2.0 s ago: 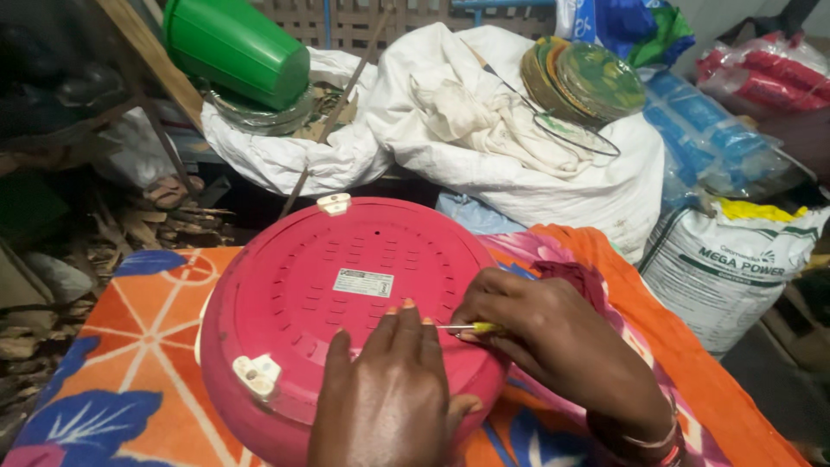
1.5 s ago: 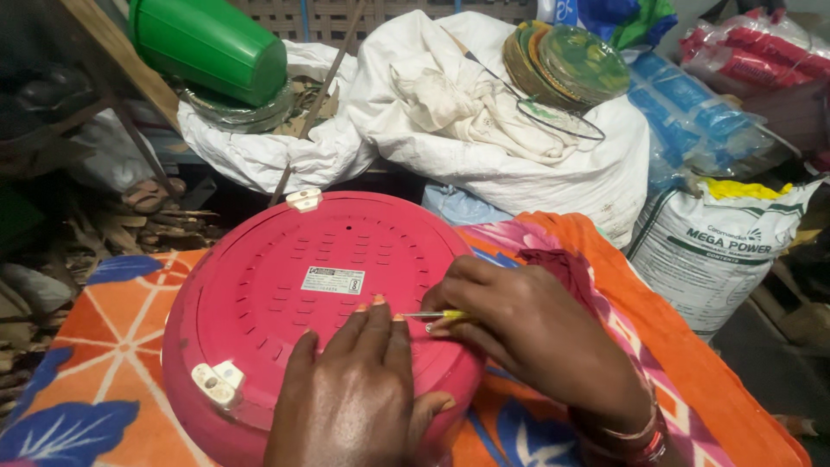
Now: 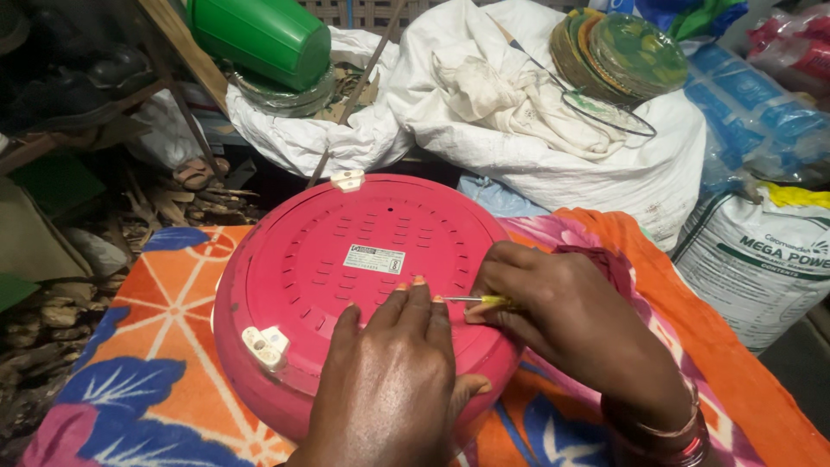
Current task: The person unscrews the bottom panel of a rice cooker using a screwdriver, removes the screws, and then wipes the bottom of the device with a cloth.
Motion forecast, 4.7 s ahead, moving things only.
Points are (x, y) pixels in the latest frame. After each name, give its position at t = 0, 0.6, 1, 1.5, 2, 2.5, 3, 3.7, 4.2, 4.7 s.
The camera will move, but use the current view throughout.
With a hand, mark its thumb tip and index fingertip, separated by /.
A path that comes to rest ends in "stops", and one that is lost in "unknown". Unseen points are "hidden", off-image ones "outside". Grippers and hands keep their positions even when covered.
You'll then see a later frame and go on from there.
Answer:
yellow-handled screwdriver: (485, 300) (488, 307) (502, 302) (485, 292) (486, 297) (491, 303) (499, 303) (496, 307) (492, 308) (478, 301)
right hand: (476, 321)/(483, 300) (485, 324)/(477, 303) (493, 322)/(480, 296) (470, 316)/(484, 291) (479, 319)/(484, 295) (483, 321)/(478, 300) (496, 320)/(481, 299) (487, 325)/(474, 301) (471, 328)/(474, 303) (467, 321)/(482, 294)

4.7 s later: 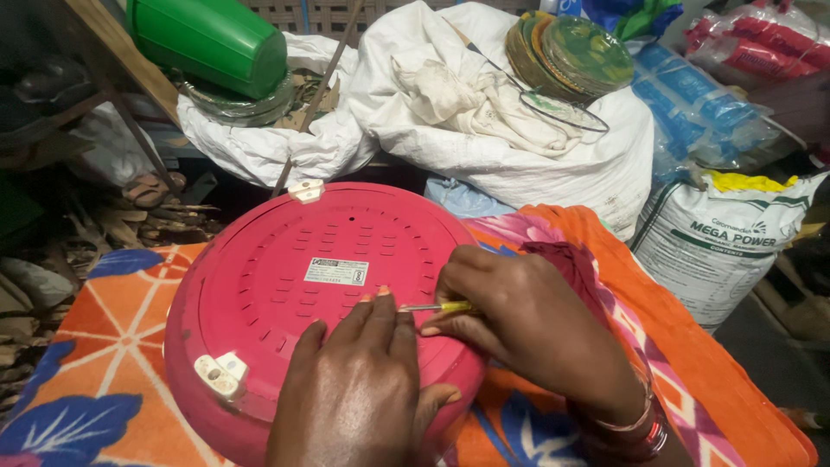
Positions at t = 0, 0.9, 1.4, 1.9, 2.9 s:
yellow-handled screwdriver: (446, 306) (461, 306) (451, 307) (454, 312) (461, 318)
right hand: (436, 327)/(451, 299) (448, 327)/(450, 302) (443, 326)/(453, 301) (446, 326)/(446, 301) (453, 332)/(438, 307)

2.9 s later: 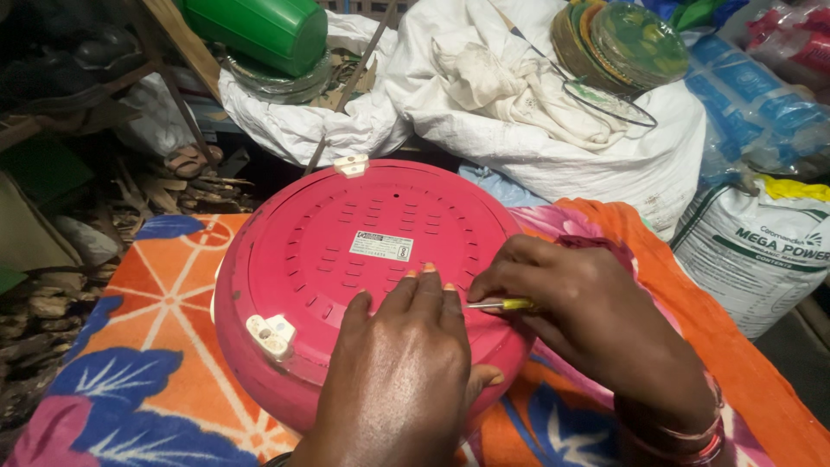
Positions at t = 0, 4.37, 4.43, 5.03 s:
pink rice cooker: (376, 292) hidden (404, 270) (384, 275)
yellow-handled screwdriver: (507, 305) (499, 247) (503, 252) (521, 291)
right hand: (499, 318)/(484, 293) (506, 267)/(499, 226) (508, 270)/(499, 235) (512, 299)/(498, 279)

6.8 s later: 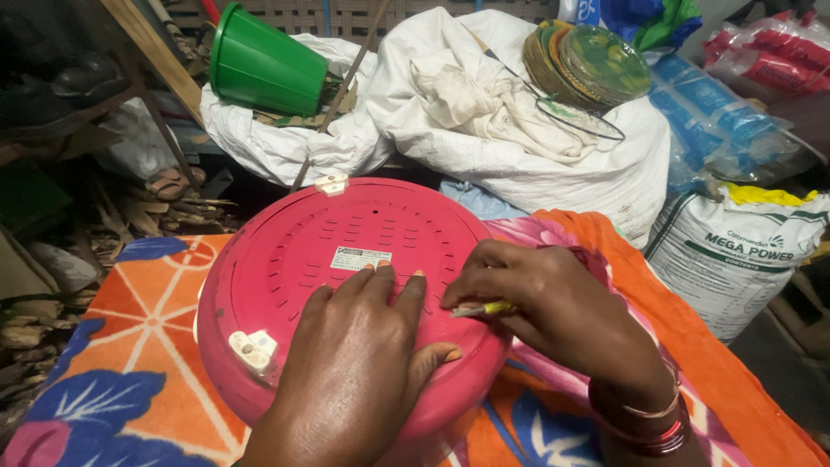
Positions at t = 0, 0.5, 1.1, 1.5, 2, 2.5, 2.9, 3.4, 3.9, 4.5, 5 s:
yellow-handled screwdriver: (489, 307) (496, 301) (495, 301) (478, 307) (472, 312) (474, 314) (465, 302) (473, 300) stops
left hand: (445, 356)/(412, 282) (446, 354)/(412, 287) (447, 351)/(412, 284) (443, 348)/(409, 287) (432, 349)/(407, 286) (436, 349)/(408, 279) (434, 348)/(408, 278) (436, 345)/(410, 280) (425, 356)/(413, 287) (364, 361)/(369, 272) (369, 358)/(370, 270)
right hand: (477, 317)/(457, 297) (474, 312)/(463, 293) (469, 311)/(460, 291) (464, 318)/(467, 298) (468, 316)/(458, 296) (472, 316)/(459, 297) (463, 311)/(464, 285) (465, 310)/(469, 292) stops

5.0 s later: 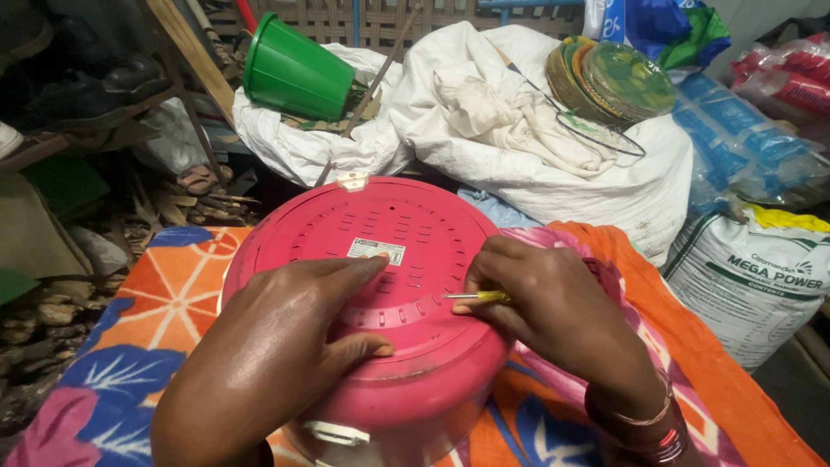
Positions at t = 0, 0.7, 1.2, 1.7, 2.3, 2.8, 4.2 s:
pink rice cooker: (371, 311) (372, 311) (372, 312) (372, 311) (379, 319) (386, 324) (387, 327)
yellow-handled screwdriver: (481, 296) (499, 292) (536, 269) (583, 207) (552, 227) (534, 177) (499, 178)
left hand: (375, 347)/(380, 264) (376, 350)/(382, 264) (380, 353)/(385, 263) (400, 359)/(396, 277) (387, 346)/(382, 263) (321, 275)/(291, 213) (268, 185)/(278, 224)
right hand: (471, 310)/(480, 288) (482, 307)/(476, 283) (491, 276)/(500, 234) (575, 235)/(560, 174) (572, 263)/(547, 202) (561, 224)/(525, 204) (472, 226)/(477, 183)

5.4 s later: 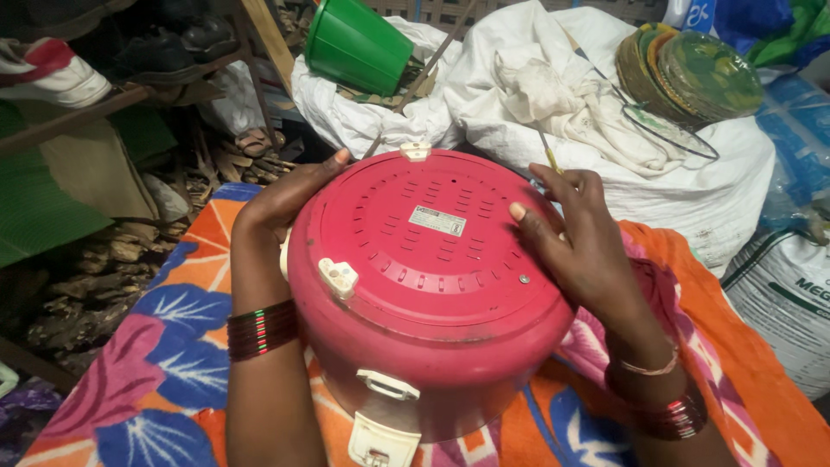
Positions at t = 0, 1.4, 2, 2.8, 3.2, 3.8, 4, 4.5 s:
pink rice cooker: (432, 288) (468, 289) (464, 287) (461, 294) stops
yellow-handled screwdriver: (552, 160) (565, 140) (616, 126) (625, 326) (629, 421) (556, 437) stops
left hand: (342, 152)/(364, 182) (383, 183)/(352, 204) (405, 211)/(384, 172) (511, 319)/(503, 237) (509, 306)/(505, 234) (516, 305)/(508, 233) stops
right hand: (516, 218)/(535, 169) (556, 178)/(549, 150) (615, 168)/(630, 113) (758, 288)/(758, 261) (648, 451)/(649, 413) outside/(576, 442) outside/(571, 440) outside/(574, 446)

